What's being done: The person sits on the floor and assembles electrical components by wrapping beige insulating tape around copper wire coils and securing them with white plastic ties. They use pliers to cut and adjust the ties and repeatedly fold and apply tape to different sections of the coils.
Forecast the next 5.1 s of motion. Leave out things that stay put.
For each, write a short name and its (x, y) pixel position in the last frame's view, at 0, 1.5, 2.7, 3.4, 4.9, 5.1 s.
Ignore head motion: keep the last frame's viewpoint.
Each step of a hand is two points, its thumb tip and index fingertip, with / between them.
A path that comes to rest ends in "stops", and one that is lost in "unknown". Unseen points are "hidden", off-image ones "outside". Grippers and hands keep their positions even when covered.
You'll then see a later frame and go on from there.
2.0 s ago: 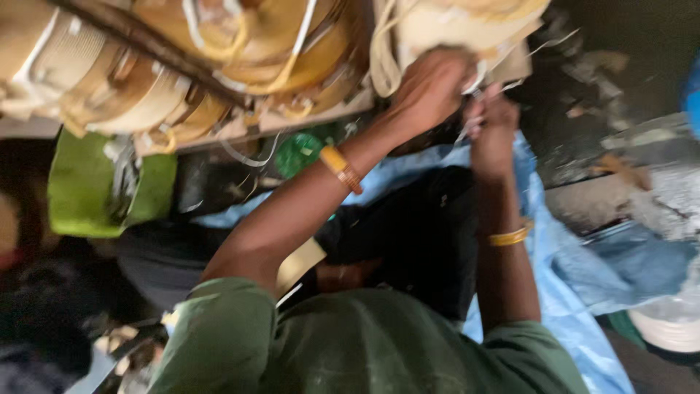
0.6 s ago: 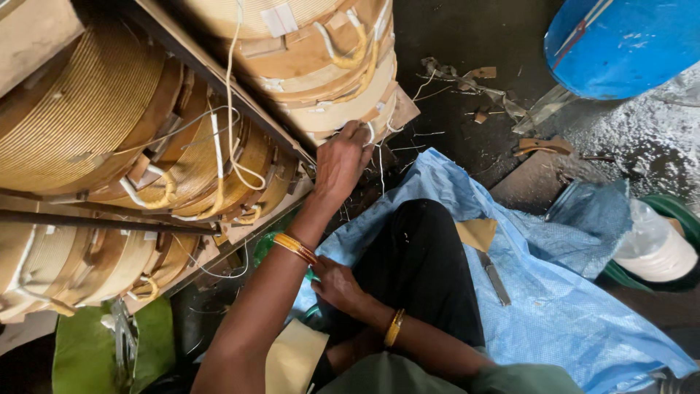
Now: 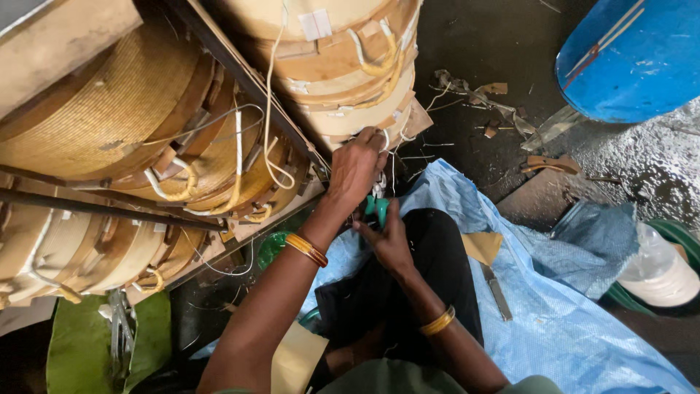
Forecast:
green-handled pliers: (377, 205) (379, 206) (332, 256) hidden (342, 265) (342, 265)
folded beige insulating paper strip: hidden hidden hidden (292, 331) (364, 288) (398, 281)
left hand: (381, 153)/(379, 140) (384, 156)/(377, 139) (408, 156)/(406, 144) (273, 358)/(268, 350) (337, 295)/(337, 296) (364, 281)/(365, 281)
right hand: (356, 222)/(372, 205) (365, 218)/(362, 212) (325, 266)/(313, 246) (297, 293)/(301, 286) (385, 262)/(384, 241) (432, 268)/(431, 260)

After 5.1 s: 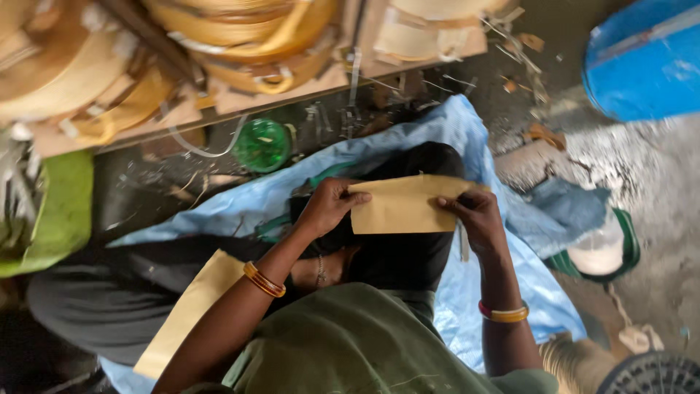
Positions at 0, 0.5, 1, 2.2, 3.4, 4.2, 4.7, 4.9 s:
folded beige insulating paper strip: (402, 206) (442, 212) (434, 211) (438, 212) (242, 234) (206, 241) (242, 224) (260, 223)
left hand: (369, 197)/(367, 198) (392, 205)/(413, 200) (406, 215)/(411, 200) (400, 214)/(409, 213) (195, 277)/(211, 265) (184, 236)/(186, 228) (234, 188)/(237, 174) (260, 174)/(263, 161)
right hand: (439, 201)/(439, 194) (478, 207)/(472, 203) (468, 213)/(472, 198) (488, 210)/(474, 206) (269, 176)/(260, 140) (263, 170)/(246, 152) (268, 173)/(258, 146) (295, 188)/(279, 178)

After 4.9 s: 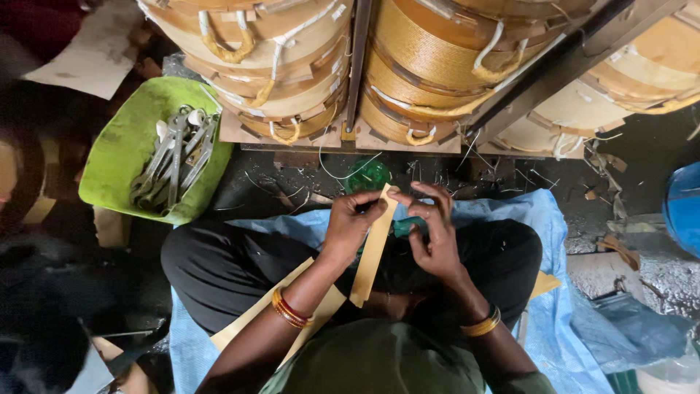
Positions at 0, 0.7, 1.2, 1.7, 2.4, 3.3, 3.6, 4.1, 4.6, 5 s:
folded beige insulating paper strip: (374, 244) (491, 240) (589, 210) (582, 202) (588, 181) (593, 164) (589, 159) (591, 148) (610, 162) (635, 156)
left hand: (386, 205)/(390, 195) (500, 205)/(499, 182) (597, 164)/(599, 146) (588, 152)/(590, 149) (605, 144)/(604, 135) (575, 153)/(582, 143) (577, 159)/(588, 152) (588, 153)/(580, 146) (575, 161)/(585, 147) (588, 154)/(587, 146)
right hand: (414, 224)/(412, 212) (511, 212)/(509, 197) (603, 186)/(598, 185) (588, 177)/(581, 173) (575, 154)/(563, 148) (595, 150)/(578, 157) (594, 151)/(577, 154) (590, 161)/(585, 153) (627, 161)/(624, 165) (631, 139)/(612, 148)

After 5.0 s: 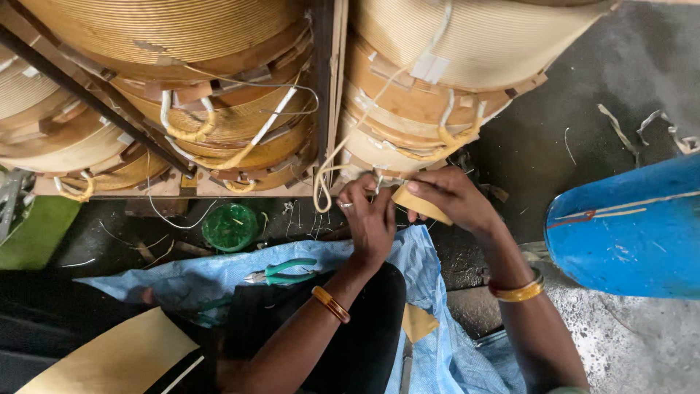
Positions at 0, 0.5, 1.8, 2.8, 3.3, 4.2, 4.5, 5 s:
folded beige insulating paper strip: (420, 202) (387, 172) (383, 184) (379, 179) (404, 174) (377, 218) (381, 228) (393, 178)
left hand: (393, 199)/(390, 190) (395, 189)/(379, 184) (395, 203)/(377, 196) (383, 192)/(380, 190) (386, 191)/(380, 189) (384, 212)/(370, 210) (385, 206)/(381, 207) (382, 192)/(382, 192)
right hand: (411, 186)/(402, 194) (405, 200)/(399, 184) (395, 192)/(391, 190) (393, 188)/(405, 178) (388, 201)/(389, 180) (397, 206)/(384, 191) (391, 208)/(386, 190) (386, 192)/(392, 185)

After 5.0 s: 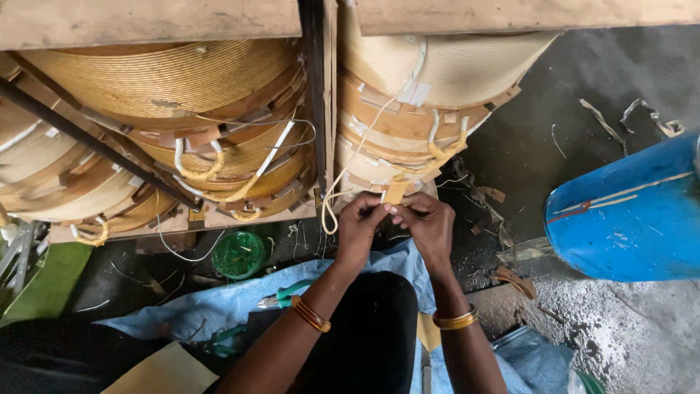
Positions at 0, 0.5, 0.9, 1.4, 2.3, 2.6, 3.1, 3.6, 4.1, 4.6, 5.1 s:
folded beige insulating paper strip: (396, 190) (404, 194) (392, 203) (376, 217) (414, 193) (409, 194) (386, 211) (387, 207) (392, 203) (389, 204) (398, 202)
left hand: (387, 205)/(386, 205) (384, 206)/(382, 198) (378, 210)/(378, 199) (376, 209)/(371, 210) (396, 200)/(400, 192) (398, 195)/(399, 194) (376, 208)/(378, 203) (378, 206)/(381, 204) (385, 202)/(389, 197) stops
right hand: (391, 205)/(396, 197) (387, 213)/(392, 195) (381, 211)/(375, 213) (385, 218)/(389, 208) (408, 212)/(426, 212) (252, 288)/(252, 260) (205, 270)/(205, 239) (266, 287)/(267, 264) (381, 204)/(397, 193) (394, 208)/(394, 204) (388, 203)/(408, 185)

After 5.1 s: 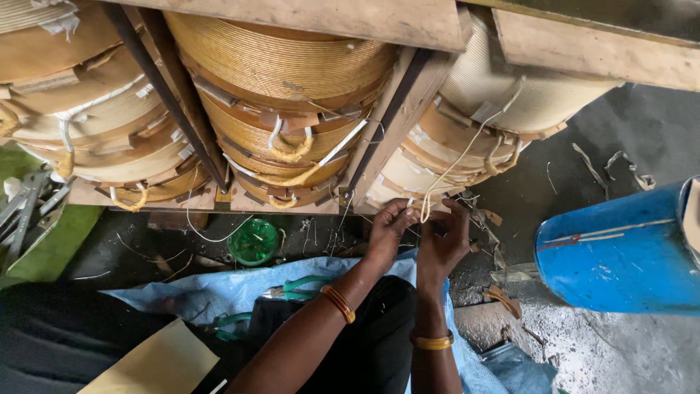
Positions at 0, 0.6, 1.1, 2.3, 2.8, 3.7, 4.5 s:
folded beige insulating paper strip: (428, 212) (422, 209) (413, 216) (408, 224) (417, 216) (413, 216) (414, 222)
left hand: (412, 210)/(416, 209) (412, 209)/(416, 207) (408, 212)/(410, 209) (403, 212)/(399, 211) (411, 219)/(412, 209) (409, 213)/(408, 212) (408, 216)/(403, 215)
right hand: (423, 212)/(445, 198) (440, 209)/(460, 198) (415, 230)/(424, 212) (409, 225)/(412, 216) (419, 216)/(422, 211) (417, 224)/(417, 209) (421, 233)/(420, 214)

